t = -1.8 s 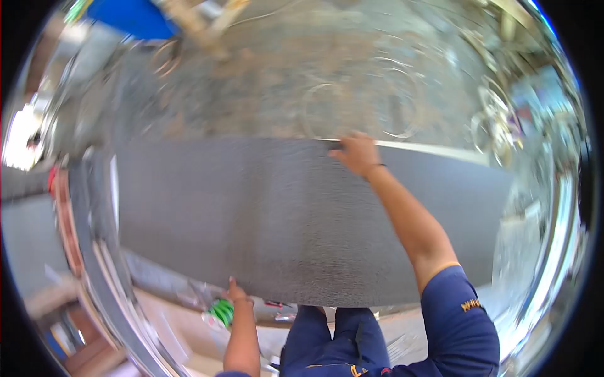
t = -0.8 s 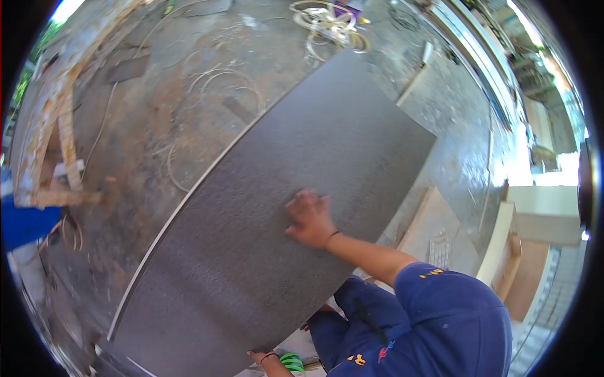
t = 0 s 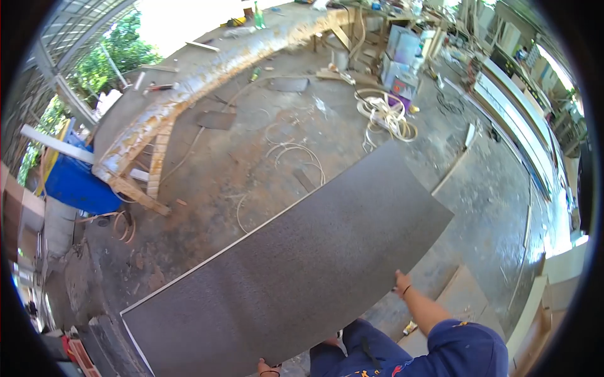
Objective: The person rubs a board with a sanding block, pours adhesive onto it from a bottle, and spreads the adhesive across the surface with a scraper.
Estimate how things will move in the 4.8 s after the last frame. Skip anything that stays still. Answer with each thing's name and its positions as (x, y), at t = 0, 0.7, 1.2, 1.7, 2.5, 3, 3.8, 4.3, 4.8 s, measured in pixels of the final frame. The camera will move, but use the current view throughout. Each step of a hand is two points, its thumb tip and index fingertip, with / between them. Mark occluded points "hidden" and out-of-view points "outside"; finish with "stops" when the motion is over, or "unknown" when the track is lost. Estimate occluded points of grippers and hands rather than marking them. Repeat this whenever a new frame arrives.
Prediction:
dark grey laminate board: (297, 269) (320, 262) stops
blue and brown sanding block: hidden hidden hidden hidden hidden hidden hidden (196, 48) (338, 41)
left hand: (257, 358)/(262, 352) (295, 355)/(287, 362) (440, 253)/(432, 264) (448, 207)/(437, 220) (434, 150)/(434, 164) (386, 141)/(388, 149) (369, 93)/(374, 101) (304, 61)/(308, 71) (339, 40)/(338, 46)
right hand: (397, 269)/(401, 271) (423, 301)/(423, 298) (511, 237)/(508, 235) (509, 175)/(507, 174) (427, 66)/(425, 68) (341, 43)/(336, 45) (210, 53)/(208, 55) (209, 52)/(207, 54) (333, 34)/(332, 38)

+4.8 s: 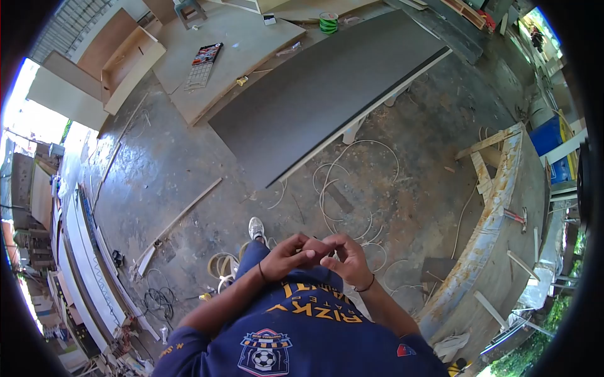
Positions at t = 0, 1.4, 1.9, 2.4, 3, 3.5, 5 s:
dark grey laminate board: (326, 92) (326, 92) (326, 92) (326, 92) (315, 106) (321, 104) (371, 47)
blue and brown sanding block: (316, 249) (194, 82) (206, 53) (297, 73) (307, 119) hidden (350, 49)
left hand: (313, 255)/(316, 250) (192, 73)/(199, 80) (210, 47)/(217, 54) (294, 56)/(290, 53) (302, 69)/(299, 61) (301, 70)/(298, 63) (361, 23)/(356, 29)
right hand: (324, 259)/(328, 248) (181, 92)/(191, 78) (198, 57)/(209, 52) (286, 71)/(297, 71) (299, 109)/(306, 118) (252, 195)/(244, 203) (337, 45)/(349, 45)

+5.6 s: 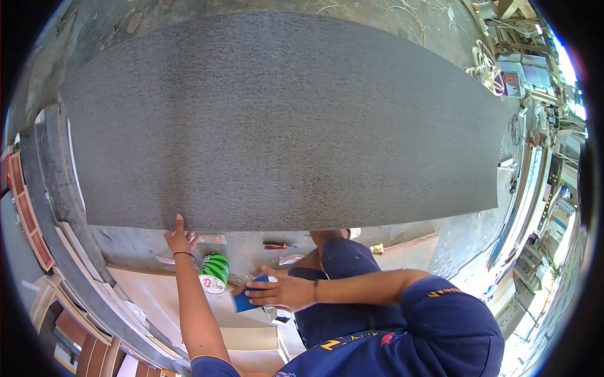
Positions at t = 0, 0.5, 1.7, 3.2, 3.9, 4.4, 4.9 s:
dark grey laminate board: (283, 123) (262, 117) (112, 157) (101, 155) (102, 144) (96, 142) (96, 133)
blue and brown sanding block: (250, 295) (394, 55) (268, 137) (100, 244) (67, 157) (258, 71) (48, 159)
left hand: (179, 214)/(173, 227) (181, 216)/(180, 225) (103, 217)/(110, 221) (100, 218)/(91, 216) (96, 211)/(101, 217) (92, 207)/(98, 216) (90, 206)/(96, 214)
right hand: (269, 303)/(253, 299) (367, 67)/(387, 58) (269, 165)/(274, 145) (111, 257)/(103, 246) (73, 166)/(72, 152) (242, 70)/(262, 59) (54, 164)/(48, 165)

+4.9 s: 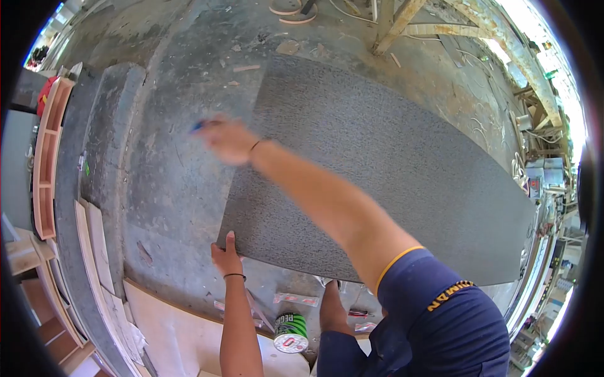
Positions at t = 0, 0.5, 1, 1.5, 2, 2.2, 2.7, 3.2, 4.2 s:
dark grey laminate board: (387, 170) (493, 231) stops
blue and brown sanding block: (201, 126) (349, 252) hidden hidden hidden (444, 365) (491, 338) (524, 297) hidden
left hand: (231, 232)/(225, 244) (243, 272)/(239, 269) (363, 323)/(349, 314) (477, 298)/(451, 296) (464, 307)/(449, 307) (484, 311)/(469, 312) (497, 292)/(487, 291) (509, 286)/(500, 291) (543, 221)/(541, 225)
right hand: (211, 143)/(192, 135) (352, 272)/(350, 255) (471, 341)/(473, 339) (425, 376)/(421, 376) (413, 365)/(409, 363) (445, 366)/(441, 366) (492, 339)/(489, 340) (525, 298)/(523, 297) (561, 202)/(559, 201)

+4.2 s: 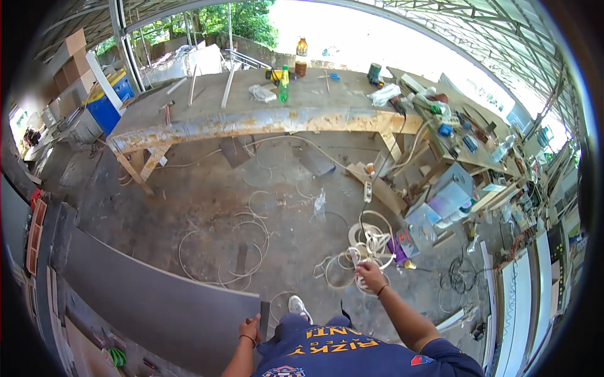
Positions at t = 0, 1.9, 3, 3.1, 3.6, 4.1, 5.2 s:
plastic bottle of brown adhesive: (301, 57) hidden hidden hidden outside outside (74, 347)
glue-stained white scraper: hidden hidden outside outside hidden outside (69, 335)
left hand: (258, 316)/(256, 323) (343, 279)/(347, 283) outside outside outside outside (101, 369)/(102, 368)
right hand: (357, 268)/(356, 267) (295, 26)/(302, 24) outside outside unknown

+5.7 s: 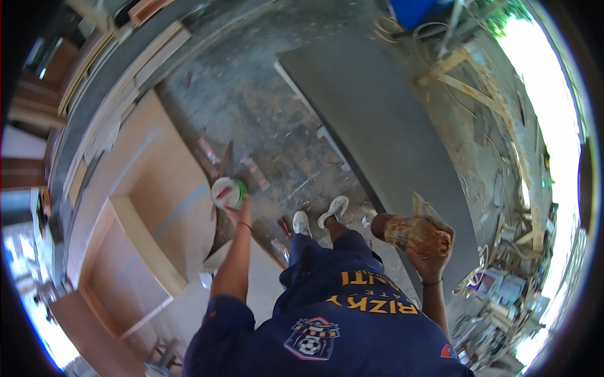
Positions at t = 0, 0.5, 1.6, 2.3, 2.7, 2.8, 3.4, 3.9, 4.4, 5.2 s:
plastic bottle of brown adhesive: (406, 233) (426, 167) (364, 39) (393, 46) (474, 123) (482, 133) (435, 92) (409, 79) (262, 91) (228, 127)
glue-stained white scraper: (428, 210) (444, 137) (381, 275) (369, 277) (380, 276) (386, 276) (474, 201) (455, 122) (420, 147) (391, 140)
left hand: (249, 197)/(226, 204) (411, 184)/(410, 145) (357, 42)/(348, 32) (389, 47)/(387, 36) (469, 123)/(470, 111) (477, 131)/(477, 119) (428, 99)/(430, 78) (414, 95)/(403, 68) (274, 92)/(250, 84) (253, 128)/(247, 134)
right hand: (410, 249)/(437, 224) (421, 180)/(449, 156) (388, 278)/(381, 280) (374, 280)/(369, 283) (384, 281)/(380, 284) (389, 281)/(386, 284) (469, 213)/(475, 207) (460, 143)/(460, 129) (426, 155)/(427, 152) (391, 142)/(399, 143)

